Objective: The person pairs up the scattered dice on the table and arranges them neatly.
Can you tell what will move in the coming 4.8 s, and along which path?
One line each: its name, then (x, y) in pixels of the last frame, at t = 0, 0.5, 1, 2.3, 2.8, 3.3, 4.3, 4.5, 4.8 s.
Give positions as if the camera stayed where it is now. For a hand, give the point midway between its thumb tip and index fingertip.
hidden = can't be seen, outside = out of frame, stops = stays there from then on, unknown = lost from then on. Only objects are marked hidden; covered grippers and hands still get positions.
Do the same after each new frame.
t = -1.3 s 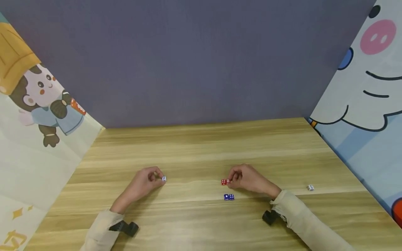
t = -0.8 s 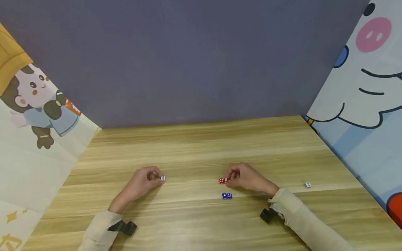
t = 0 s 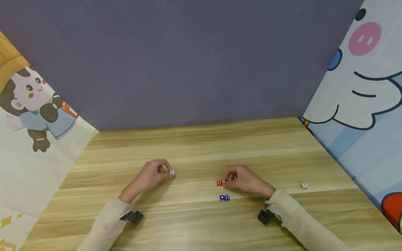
white die: (172, 172) (191, 166) (211, 168) (216, 169) stops
left hand: (173, 175) (192, 169) (212, 171) (216, 173) stops
right hand: (226, 187) (226, 187) (226, 187) (226, 186) (226, 186) (227, 186) (285, 167) (294, 168) (302, 176)

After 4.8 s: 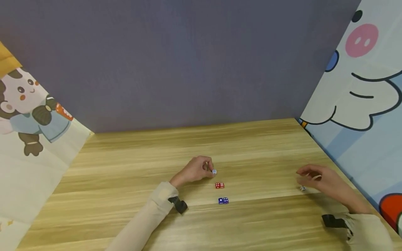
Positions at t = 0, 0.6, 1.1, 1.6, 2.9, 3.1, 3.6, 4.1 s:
white die: (302, 188) (303, 189) (303, 191) (302, 192) (288, 186) (281, 180) (250, 171) hidden
right hand: (301, 177) (309, 192) (307, 193) (305, 194) (290, 187) (283, 182) (253, 174) unknown

